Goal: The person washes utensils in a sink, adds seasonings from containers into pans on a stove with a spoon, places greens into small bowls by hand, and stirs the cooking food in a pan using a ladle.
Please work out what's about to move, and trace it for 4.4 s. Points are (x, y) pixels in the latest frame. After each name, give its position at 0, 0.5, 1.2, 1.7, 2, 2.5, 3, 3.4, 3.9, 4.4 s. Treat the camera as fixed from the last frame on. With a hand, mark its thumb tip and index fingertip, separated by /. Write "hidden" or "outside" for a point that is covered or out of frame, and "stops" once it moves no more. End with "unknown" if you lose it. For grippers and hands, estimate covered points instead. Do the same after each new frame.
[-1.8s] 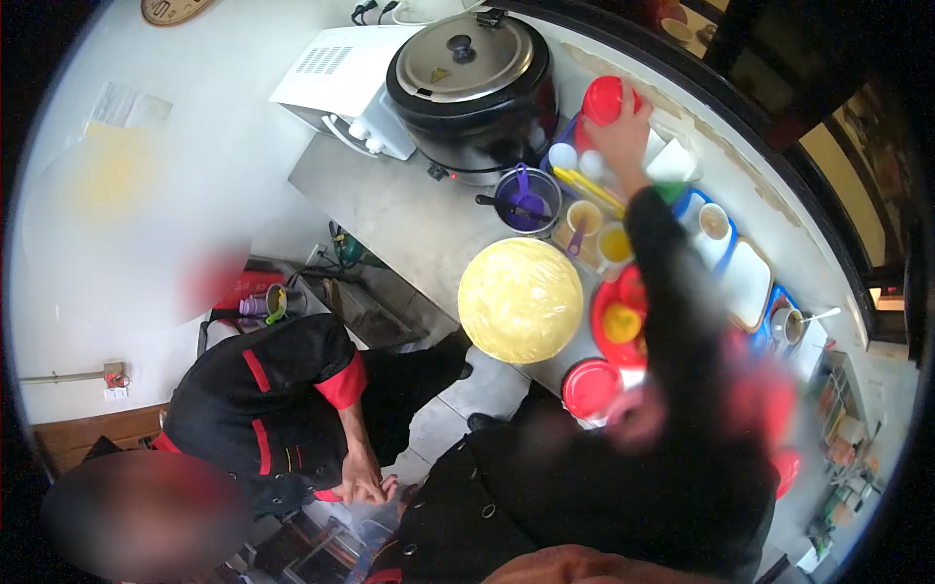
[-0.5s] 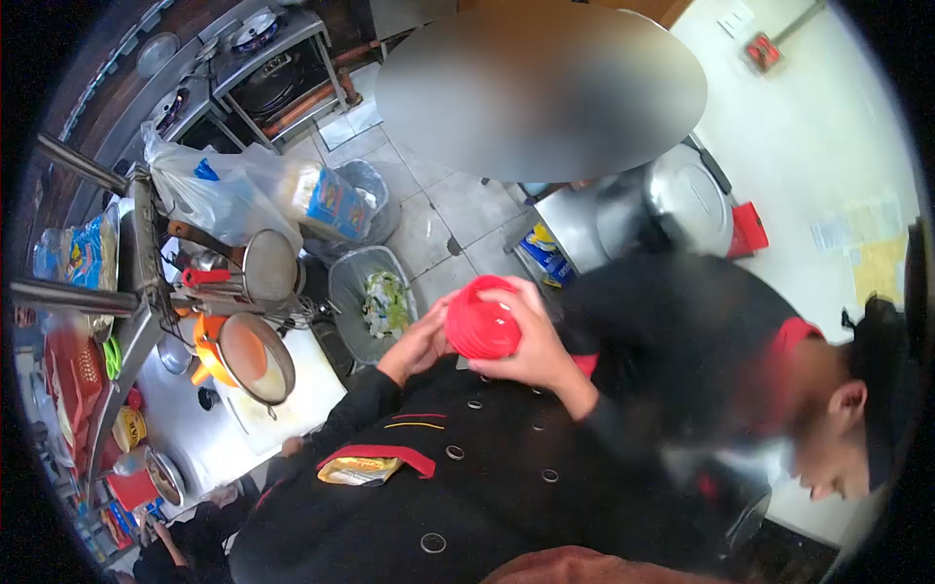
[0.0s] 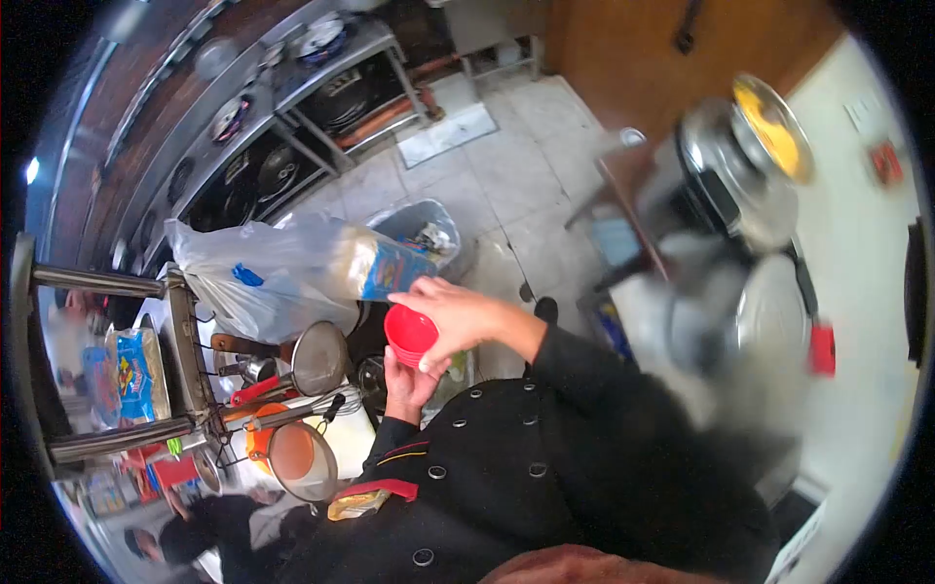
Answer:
small red bowl: (411, 327) (408, 222) (361, 71) (332, 57) (321, 78) (266, 138) (211, 208) (209, 278) (212, 297) (212, 329)
small red bowl: (412, 342) (409, 239) (365, 88) (337, 68) (328, 89) (277, 146) (220, 215) (216, 276) (220, 296) (222, 303)
small red bowl: (413, 355) (401, 232) (350, 80) (328, 55) (316, 80) (267, 143) (228, 274) (247, 332) (240, 327) (240, 327)
left hand: (383, 346)/(416, 321) (388, 235)/(409, 222) (348, 88)/(367, 87) (325, 67)/(335, 74) (310, 95)/(317, 95) (264, 159)/(269, 154) (231, 281)/(236, 281) (250, 327)/(259, 329) (205, 283)/(205, 307) (207, 289)/(212, 294)
right hand: (431, 366)/(396, 295) (427, 219)/(386, 192) (358, 66)/(340, 56) (335, 41)/(311, 44) (312, 65)/(297, 73) (249, 136)/(247, 139) (206, 207)/(206, 209) (201, 274)/(200, 275) (210, 304)/(209, 307) (201, 324)/(200, 328)

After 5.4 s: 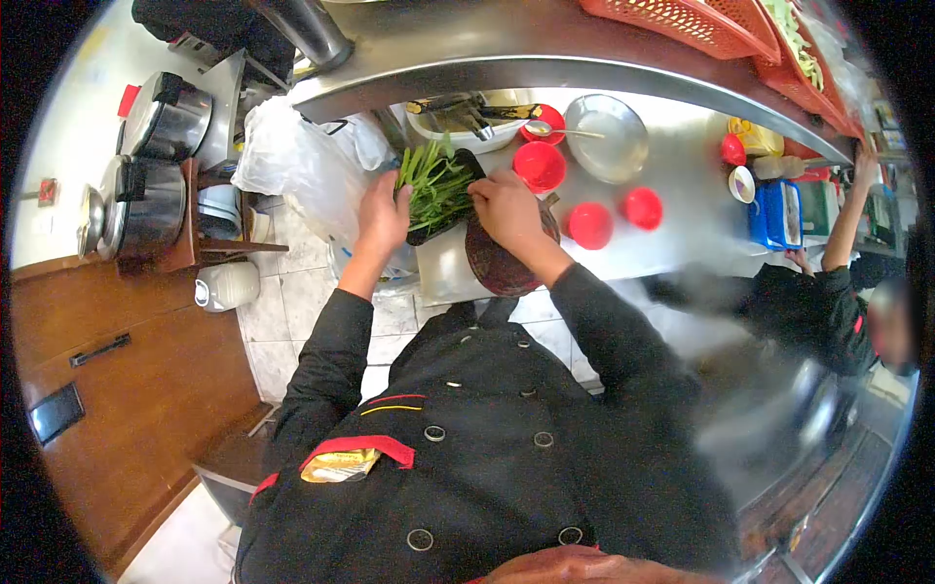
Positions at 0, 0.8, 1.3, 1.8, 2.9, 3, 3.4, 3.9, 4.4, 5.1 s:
small red bowl: (641, 209) (641, 209) (641, 209) (641, 209) (641, 209) (641, 209) (641, 209) (648, 209) (647, 221) (607, 379)
small red bowl: (589, 225) (589, 225) (589, 225) (589, 225) (589, 225) (589, 225) (589, 225) (601, 225) (608, 228) (607, 242)
green leaf: hidden hidden (431, 167) (481, 166) (607, 224) (587, 221) (593, 229) (608, 231) (621, 234) (616, 251)
green leaf: hidden hidden hidden hidden hidden hidden (641, 210) (647, 212) (647, 222) (609, 383)
left hand: (406, 188)/(399, 174) (425, 197)/(418, 173) (438, 188)/(437, 188) (447, 216)/(449, 191) (354, 285)/(345, 273) (362, 292)/(351, 278) (430, 337)/(421, 315) (607, 242)/(605, 234) (609, 217)/(613, 206) (605, 242)/(613, 231)
right hand: (479, 197)/(477, 190) (486, 187)/(482, 187) (473, 196)/(468, 193) (477, 183)/(465, 182) (601, 239)/(608, 231) (596, 236)/(604, 228) (645, 217)/(648, 214) (667, 209)/(672, 198) (667, 235)/(666, 231) (610, 400)/(613, 395)

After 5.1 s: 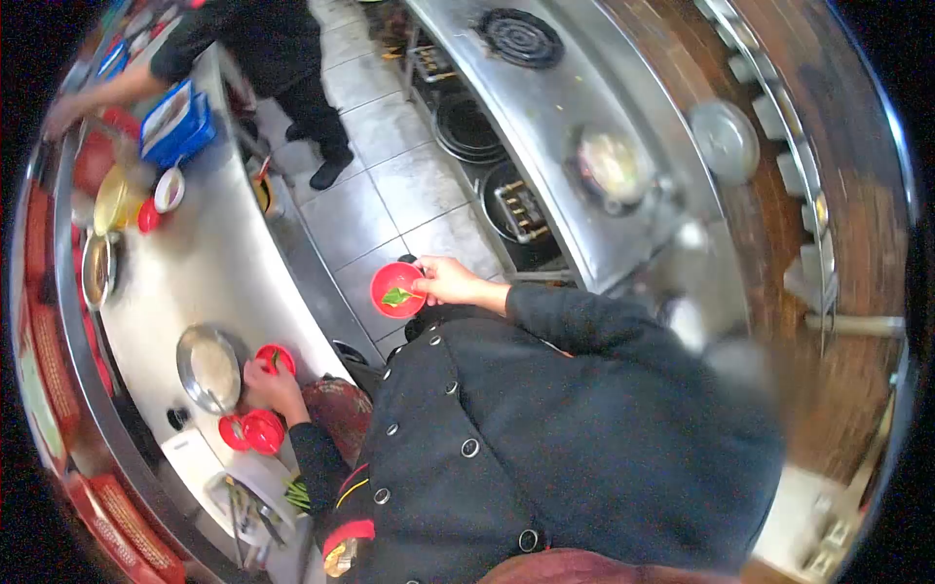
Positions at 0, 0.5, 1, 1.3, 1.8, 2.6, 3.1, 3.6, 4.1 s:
small red bowl: (397, 289) (603, 286) (642, 356) (639, 358) (631, 297) (621, 253) stops
small red bowl: (275, 362) (266, 352) (481, 283) (567, 274) (604, 284) (601, 248) (594, 245) stops
green leaf: (275, 359) (384, 325) (505, 286) (592, 281) hidden hidden (592, 243) stops
green leaf: (396, 296) (599, 285) (642, 352) (639, 356) (629, 297) (617, 249) stops
left hand: (276, 362)/(264, 362) (299, 347)/(260, 332) (520, 298)/(522, 260) (602, 298)/(615, 267) (629, 299)/(654, 278) (619, 259)/(641, 236) (450, 287)/(438, 278) (444, 296)/(435, 292) (405, 231)/(401, 233)
right hand: (415, 283)/(411, 274) (610, 295)/(611, 298) (645, 363)/(644, 365) (643, 369)/(640, 368) (641, 311)/(642, 310) (697, 239)/(697, 229) (775, 137)/(772, 129) (757, 74)/(758, 55) outside

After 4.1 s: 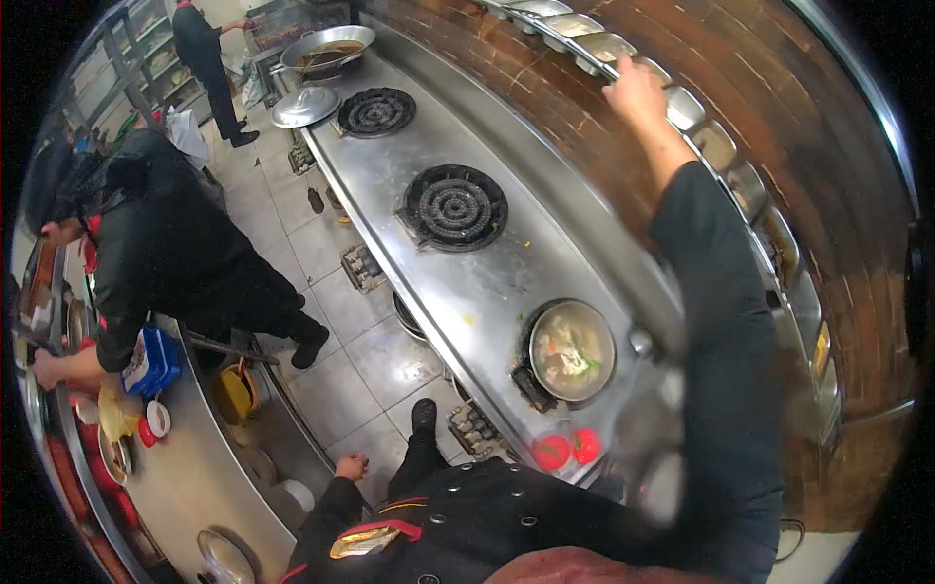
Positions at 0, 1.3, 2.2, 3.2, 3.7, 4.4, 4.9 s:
long-handled metal spoon: hidden (646, 60) (676, 85) (749, 86) (777, 326) (715, 510) (778, 467)
left hand: (367, 458)/(365, 456) (345, 399)/(343, 401) (330, 397)/(332, 402) (325, 393)/(328, 404) (369, 408)/(369, 410) (407, 448)/(407, 446) (369, 462)/(371, 452)
right hand: (614, 83)/(621, 60) (659, 53)/(663, 52) (696, 84)/(689, 87) (786, 118)/(778, 113) (883, 420)/(880, 415) (714, 520)/(716, 517) (726, 524)/(728, 519)

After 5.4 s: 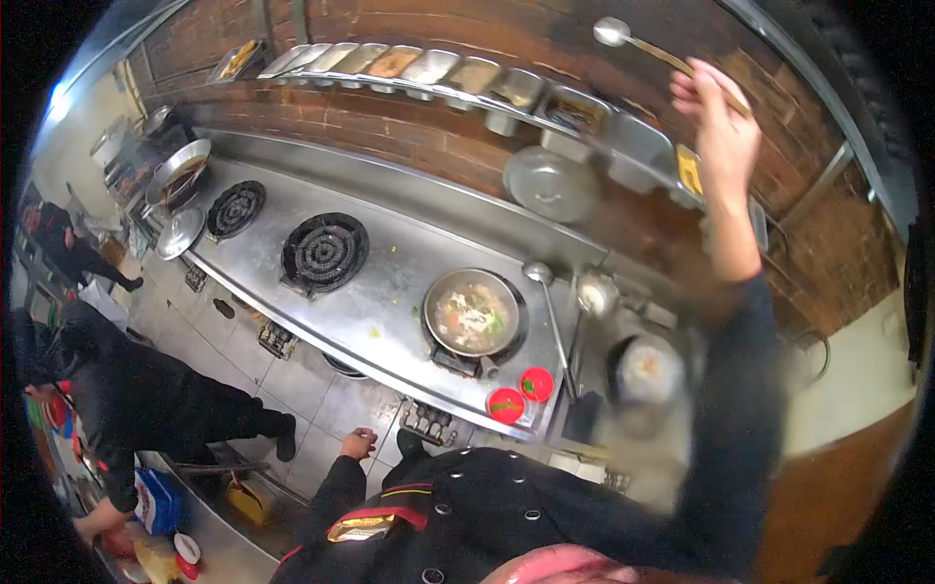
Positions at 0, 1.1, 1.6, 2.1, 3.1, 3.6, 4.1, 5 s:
long-handled metal spoon: (665, 58) (393, 56) (393, 37) (346, 175) (704, 382) (422, 107) hidden hidden
left hand: (373, 438)/(372, 437) (305, 453)/(311, 458) (303, 458)/(307, 462) (331, 483)/(333, 484) (394, 477)/(394, 477) (361, 483)/(365, 487) (339, 512)/(347, 516) (357, 496)/(359, 498)
right hand: (704, 78)/(692, 68) (399, 38)/(400, 45) (424, 23)/(421, 28) (416, 163)/(401, 168) (724, 383)/(720, 380) (470, 106)/(459, 97) (367, 109)/(363, 88) (581, 435)/(577, 431)

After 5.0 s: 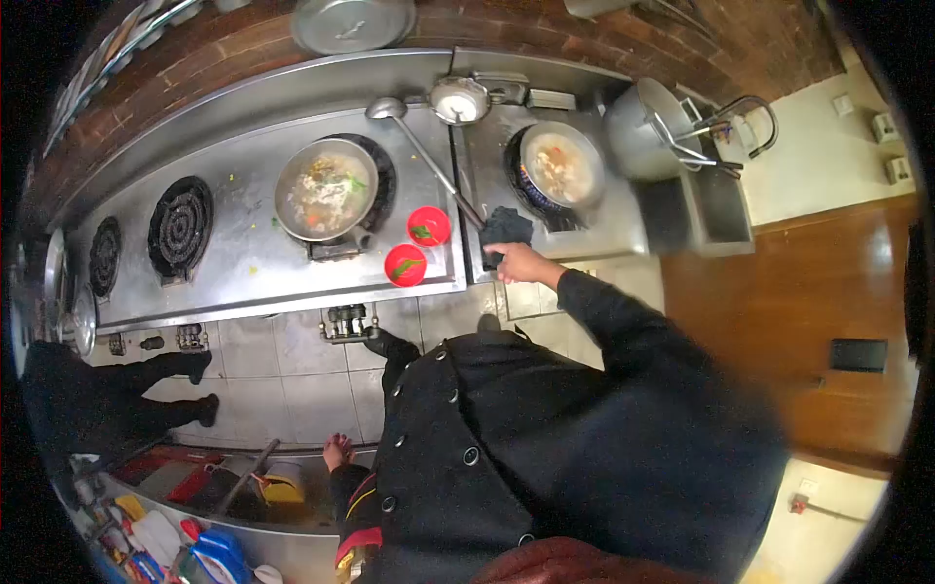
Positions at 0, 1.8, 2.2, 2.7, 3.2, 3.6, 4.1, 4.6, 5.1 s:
steel ladle: (698, 161) (698, 161) (695, 150) (705, 175) (697, 155) (634, 219) (629, 192) (625, 199) (643, 179)
left hand: (333, 433)/(337, 433) (442, 386)/(438, 384) (491, 384)/(487, 383) (485, 410)/(484, 411) (470, 389)/(466, 389) (513, 429)/(514, 430) (562, 432)/(562, 432) (564, 430)/(562, 432) (554, 426)/(551, 424)
right hand: (498, 267)/(492, 264) (736, 173)/(736, 159) (726, 179)/(725, 171) (709, 214)/(702, 217) (715, 230)/(705, 219) (682, 255)/(672, 236) (665, 229)/(658, 211) (657, 226)/(645, 209) (670, 216)/(664, 196)

